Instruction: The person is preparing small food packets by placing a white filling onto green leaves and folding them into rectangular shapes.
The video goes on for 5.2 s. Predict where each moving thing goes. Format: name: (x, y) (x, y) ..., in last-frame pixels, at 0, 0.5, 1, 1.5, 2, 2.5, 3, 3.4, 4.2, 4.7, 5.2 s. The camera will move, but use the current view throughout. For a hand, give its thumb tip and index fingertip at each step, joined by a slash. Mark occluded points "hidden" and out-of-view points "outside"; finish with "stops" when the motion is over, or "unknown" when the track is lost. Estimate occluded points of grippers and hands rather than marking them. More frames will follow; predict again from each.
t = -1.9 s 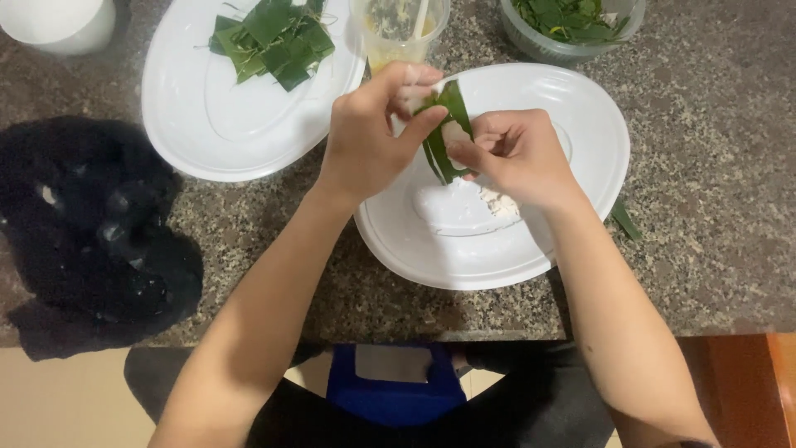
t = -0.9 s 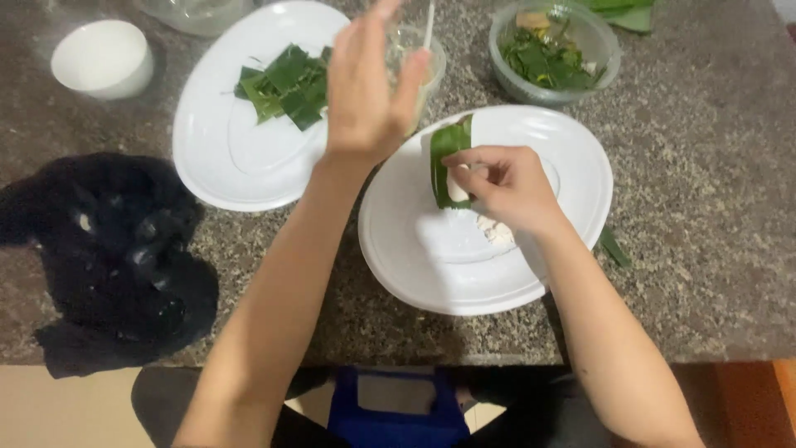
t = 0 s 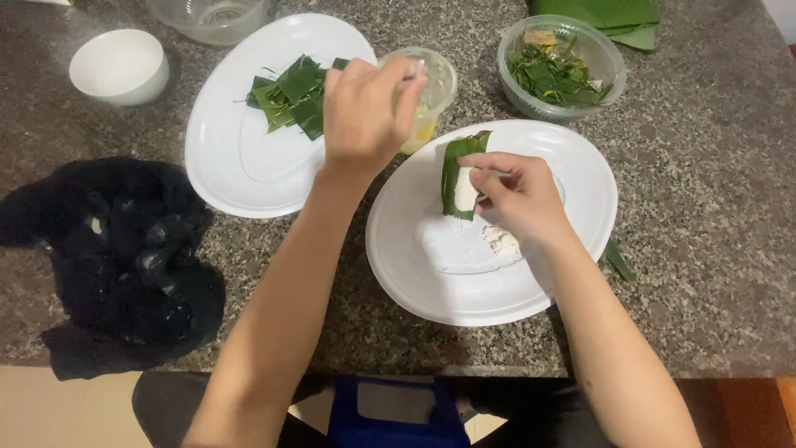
green leaf packet with white filling: (463, 175) (463, 176) (463, 177) (468, 164) (480, 159) (491, 157) (503, 158) (518, 155) (474, 176) stops
white plastic spoon: (415, 75) (419, 68) (397, 73) (399, 92) (439, 133) (439, 133) (445, 137) (418, 114) (399, 109) (387, 104) (378, 95)
left hand: (415, 83)/(409, 93) (422, 78)/(417, 84) (378, 39)/(379, 40) (349, 74)/(346, 75) (398, 112)/(392, 113) (399, 115)/(393, 113) (408, 118)/(401, 119) (375, 92)/(364, 90) (402, 108)/(410, 115) (385, 97)/(394, 99) (311, 61)/(328, 83)
right hand: (474, 171)/(459, 164) (474, 172)/(466, 158) (472, 169)/(465, 159) (515, 133)/(487, 140) (540, 124)/(499, 131) (556, 125)/(507, 126) (570, 129)/(519, 125) (579, 124)/(528, 119) (498, 140)/(477, 147) stops

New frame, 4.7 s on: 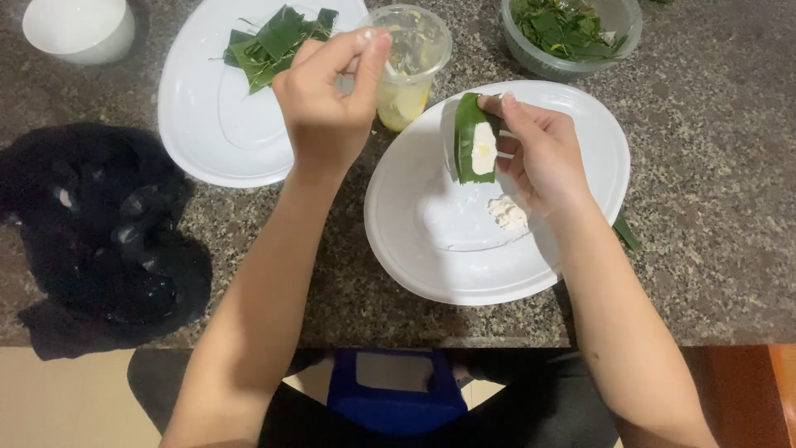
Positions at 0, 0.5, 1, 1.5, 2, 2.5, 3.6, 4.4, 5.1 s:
green leaf packet with white filling: (476, 139) (478, 135) (480, 139) (503, 124) (506, 125) (494, 123) (490, 125) (491, 135) (503, 119)
white plastic spoon: (379, 50) (369, 38) (432, 71) (449, 88) (449, 86) (378, 17) (383, 71) (455, 92) (459, 109)
left hand: (377, 43)/(387, 47) outside/(311, 27) (374, 40)/(387, 33) (402, 59)/(401, 70) (395, 51)/(397, 55) (291, 2)/(290, 14) (367, 41)/(363, 64) (404, 64)/(414, 58) (413, 75)/(420, 72)
right hand: (503, 98)/(478, 107) (505, 98)/(479, 105) (534, 84)/(497, 95) (568, 74)/(516, 77) (567, 75)/(515, 80) (546, 80)/(506, 86) (537, 82)/(498, 87) (545, 82)/(504, 89) (555, 79)/(510, 85)

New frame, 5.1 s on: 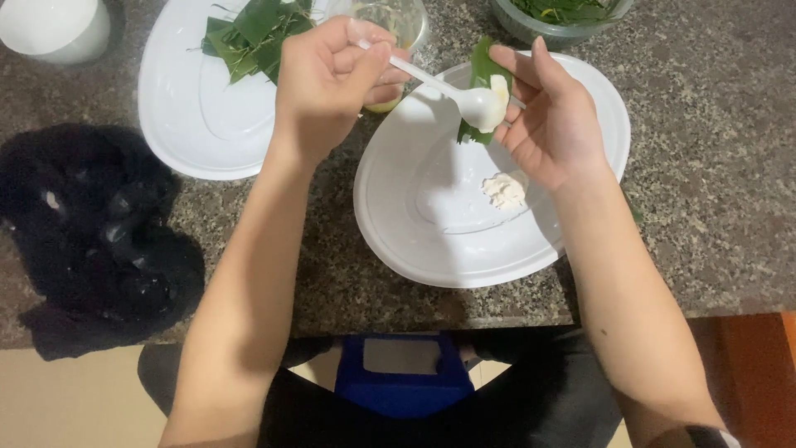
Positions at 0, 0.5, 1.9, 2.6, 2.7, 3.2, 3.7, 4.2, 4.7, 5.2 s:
green leaf packet with white filling: (488, 92) (497, 98) (495, 90) (488, 92) (482, 93) (477, 85) (465, 86) (460, 90) (463, 85) (464, 103)
white plastic spoon: (437, 83) (417, 51) hidden hidden hidden hidden hidden hidden hidden hidden
left hand: (384, 49)/(393, 46) (343, 17)/(350, 13) (465, 130)/(481, 124) (467, 109)/(469, 126) (472, 113)/(464, 127) (459, 105)/(457, 99) (454, 91)/(434, 98) (453, 90)/(430, 75) (446, 80)/(435, 81) (454, 89)/(444, 80)
right hand: (538, 44)/(493, 55) (541, 42)/(498, 52) (550, 37)/(498, 46) (543, 39)/(490, 48) (538, 43)/(487, 52) (522, 69)/(483, 53) (478, 107)/(474, 51) (473, 105)/(487, 33) (479, 98)/(504, 24) (474, 100)/(500, 33)

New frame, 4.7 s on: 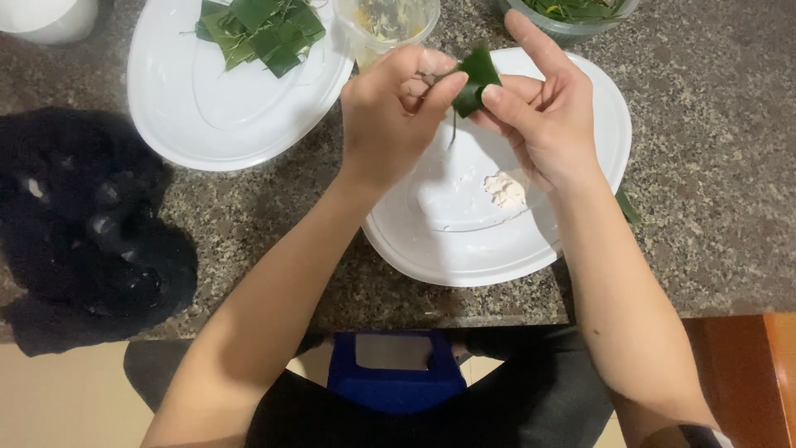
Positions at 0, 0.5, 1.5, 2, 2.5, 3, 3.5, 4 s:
green leaf packet with white filling: (474, 80) (474, 98) (466, 104) (469, 104) (471, 96) (451, 70) (432, 47) (437, 51)
thin green leaf strip: hidden hidden hidden hidden hidden hidden (476, 89) (489, 70)
left hand: (458, 74)/(446, 74) (467, 83)/(455, 73) (465, 88)/(457, 101) (469, 93)/(461, 104) (467, 95)/(466, 84) (444, 71)/(446, 62) (427, 59)/(438, 54) (423, 63)/(434, 71)
right hand: (490, 93)/(516, 18) (484, 95)/(511, 27) (475, 102)/(508, 25) (479, 97)/(519, 22) (485, 91)/(520, 23) (482, 98)/(493, 52) (486, 95)/(500, 47) (505, 79)/(520, 42)

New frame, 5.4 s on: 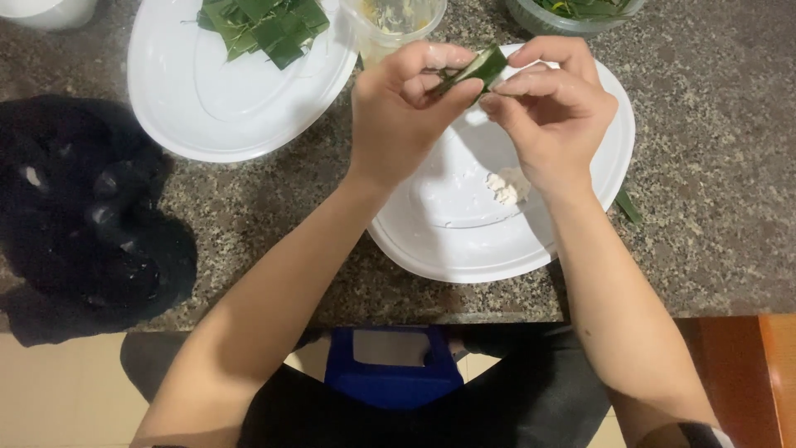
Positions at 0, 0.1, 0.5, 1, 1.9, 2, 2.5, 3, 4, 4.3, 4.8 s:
green leaf packet with white filling: (479, 70) (481, 77) (484, 94) (492, 89) (500, 101) (496, 104) (488, 106) (489, 95) (477, 99) stops
thin green leaf strip: hidden hidden (457, 82) (466, 79) (483, 72) (484, 69) (473, 62) (479, 67) hidden hidden hidden
left hand: (475, 83)/(465, 62) (483, 93)/(474, 70) (478, 106)/(480, 71) (479, 95)/(488, 57) (487, 89)/(491, 103) (487, 88)/(488, 98) (483, 87)/(464, 70) (474, 77)/(474, 47) (467, 84)/(478, 77) (471, 81)/(466, 79) (476, 93)/(490, 90)
right hand: (484, 88)/(501, 91) (488, 91)/(505, 93) (483, 98)/(493, 109) (492, 93)/(510, 96) (495, 115)/(518, 106) (496, 117)/(517, 105) (486, 122)/(505, 114) (485, 108)/(503, 105) (477, 98)/(492, 107) (475, 101)/(493, 105) (476, 102)/(493, 100)

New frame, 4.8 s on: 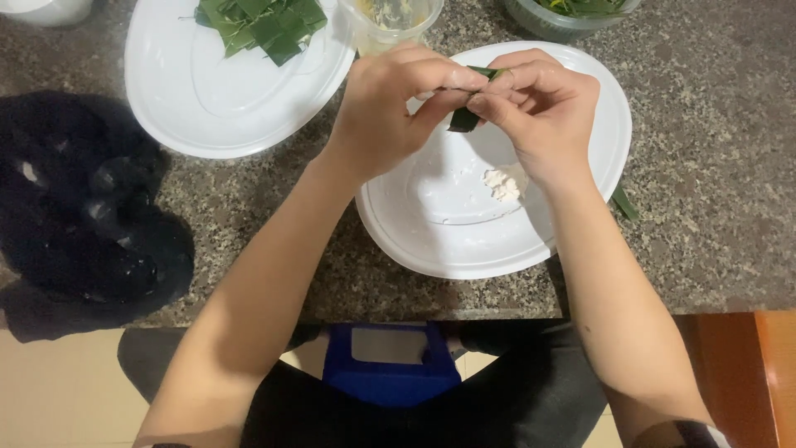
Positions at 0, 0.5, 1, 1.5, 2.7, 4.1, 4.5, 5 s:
left hand: (471, 90)/(485, 86) (469, 91)/(473, 96) (468, 85)/(466, 91) (467, 87)/(440, 66) (465, 89)/(461, 79) (465, 77)/(461, 78) (470, 84)/(460, 81) (464, 85)/(460, 85)
right hand: (472, 99)/(489, 97) (475, 97)/(498, 69) (484, 93)/(489, 90) (476, 95)/(485, 98) (483, 83)/(490, 87) (497, 81)/(502, 85) (503, 82)/(505, 83) (501, 84)/(510, 85)

